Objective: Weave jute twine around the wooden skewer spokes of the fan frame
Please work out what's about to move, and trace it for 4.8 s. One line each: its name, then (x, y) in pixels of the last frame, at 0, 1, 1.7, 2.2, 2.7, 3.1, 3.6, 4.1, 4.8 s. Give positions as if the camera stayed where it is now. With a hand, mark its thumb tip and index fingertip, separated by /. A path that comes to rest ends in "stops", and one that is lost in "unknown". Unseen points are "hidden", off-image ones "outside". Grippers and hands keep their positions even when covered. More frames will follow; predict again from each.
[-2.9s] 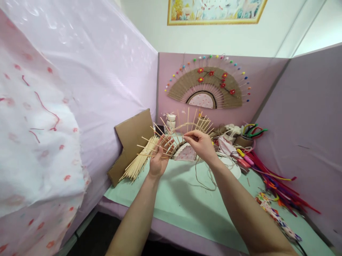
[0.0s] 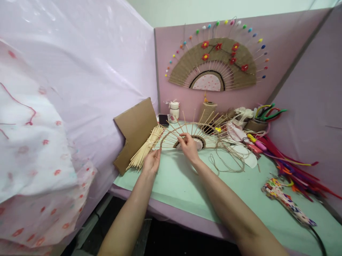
jute twine strand: (224, 158) (225, 158) (223, 159) (216, 160) (214, 143) (220, 152) (211, 157) stops
right hand: (178, 137)/(178, 137) (179, 138)/(177, 136) (179, 137)/(176, 138) (182, 138)/(184, 141) (169, 116)/(170, 120) (185, 119)/(183, 121) (191, 126)/(187, 122) (187, 117)/(182, 116) (203, 124)/(199, 128)

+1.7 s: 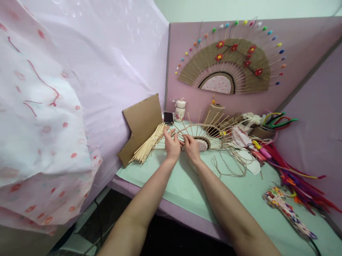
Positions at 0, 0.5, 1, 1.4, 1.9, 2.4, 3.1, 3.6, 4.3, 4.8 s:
wooden skewer fan frame: (196, 133) (190, 134) (192, 134) (192, 134) (195, 135) (197, 133) (197, 131) (199, 132) (203, 131) (203, 132)
jute twine strand: (227, 162) (220, 162) (222, 145) (227, 155) (217, 158) (215, 157) (215, 157) (217, 160) (215, 158) (224, 157)
left hand: (178, 134)/(168, 126) (176, 132)/(173, 129) (176, 132)/(173, 130) (177, 133)/(175, 132) (180, 131)/(178, 128) (181, 131)/(177, 126) (178, 127)/(174, 122) (185, 133)/(181, 127) (194, 122)/(187, 114) (193, 122)/(192, 122)
right hand: (184, 136)/(181, 136) (188, 136)/(189, 140) (178, 113)/(178, 117) (194, 118)/(191, 119) (200, 125)/(196, 121) (196, 116)/(191, 114) (210, 125)/(206, 129) (210, 126)/(204, 130) (212, 125)/(208, 130) (210, 104)/(206, 109)

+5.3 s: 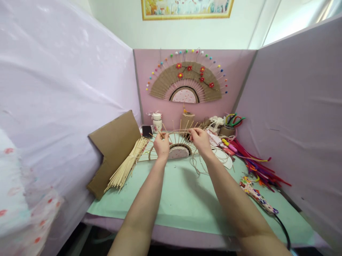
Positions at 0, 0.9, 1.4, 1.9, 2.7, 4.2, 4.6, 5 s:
jute twine strand: (198, 163) (196, 166) (197, 165) (203, 159) (204, 162) (201, 166) (202, 164) (206, 163)
left hand: (167, 133)/(166, 134) (179, 137)/(174, 126) (179, 132)/(179, 130) (179, 132)/(178, 131) (177, 131)/(176, 128) (186, 135)/(186, 120) (184, 132)/(184, 124) (187, 129)/(186, 127)
right hand: (190, 129)/(187, 132) (190, 139)/(187, 142) (193, 136)/(189, 139) (199, 121)/(194, 124) (197, 139)/(193, 141) (193, 142)/(190, 144) (195, 141)/(191, 143) (198, 139)/(195, 142)

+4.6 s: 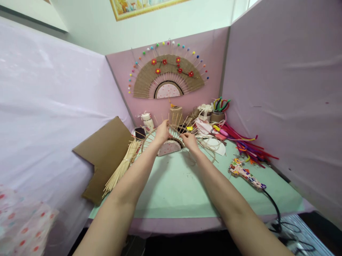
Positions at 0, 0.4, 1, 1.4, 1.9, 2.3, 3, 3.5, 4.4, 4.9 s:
jute twine strand: (192, 155) (194, 153) (197, 151) (197, 151) (204, 150) (203, 151) (202, 152) (200, 147) (205, 148) (206, 148)
left hand: (169, 127)/(169, 119) (170, 125)/(171, 122) (171, 125)/(171, 124) (171, 125)/(170, 124) (168, 126)/(169, 119) (175, 129)/(177, 124) (177, 126)/(176, 126) (179, 126)/(177, 127) (173, 131)/(175, 123) (170, 140)/(172, 135)
right hand: (181, 135)/(179, 137) (183, 132)/(181, 136) (178, 112)/(178, 115) (187, 119)/(185, 120) (185, 136)/(183, 137) (183, 137)/(182, 139) (189, 131)/(188, 134) (191, 119)/(189, 120) (186, 136)/(184, 137) (185, 137)/(184, 138)

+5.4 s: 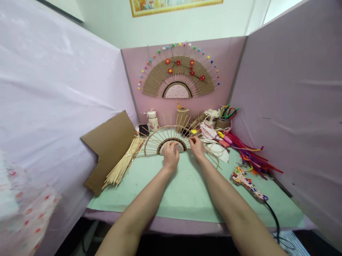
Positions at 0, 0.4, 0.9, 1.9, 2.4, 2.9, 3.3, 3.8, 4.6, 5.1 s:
wooden skewer fan frame: (172, 137) (174, 136) (175, 135) (166, 121) (163, 119) (167, 117) (157, 97) (155, 93) (172, 117) (163, 136)
jute twine strand: (208, 153) (209, 153) (210, 153) (201, 144) (204, 149) (203, 148) (174, 142) (177, 145) (194, 152) (179, 152)
left hand: (175, 149)/(178, 144) (180, 133)/(184, 125) (188, 135)/(194, 126) (185, 118)/(188, 113) (188, 117)/(190, 110) (185, 114)/(189, 106) (190, 109)/(196, 106) (188, 109)/(195, 108) (181, 110)/(184, 99) (167, 134)/(167, 125)
right hand: (190, 139)/(189, 140) (191, 139)/(189, 140) (191, 139)/(189, 139) (199, 133)/(200, 134) (206, 131)/(204, 129) (214, 133)/(215, 131) (193, 140)/(192, 132) (186, 143)/(186, 141) (217, 131)/(211, 132) (176, 146)/(175, 145)

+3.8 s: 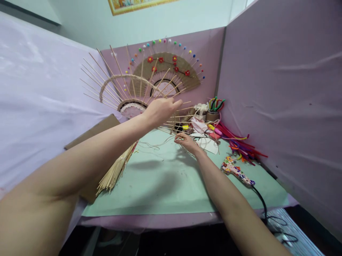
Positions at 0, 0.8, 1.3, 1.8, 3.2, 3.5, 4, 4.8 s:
wooden skewer fan frame: (135, 95) (154, 117) (150, 137) (152, 140) (151, 144) (154, 138) stops
jute twine strand: (167, 143) (184, 148) (167, 151) (168, 158) (181, 170) (191, 161) (189, 152) (189, 163)
left hand: (170, 107)/(177, 105) (162, 108)/(164, 98) (152, 134)/(152, 125) (155, 138)/(155, 130) (153, 141)/(152, 134) (158, 133)/(159, 125) (162, 141)/(166, 131) (169, 142)/(168, 139)
right hand: (175, 140)/(176, 138) (204, 125)/(199, 127) (164, 145)/(164, 144) (177, 161)/(175, 161) (188, 161)/(188, 157) (161, 149)/(164, 145) (178, 148)/(177, 149) (185, 144)/(183, 144)

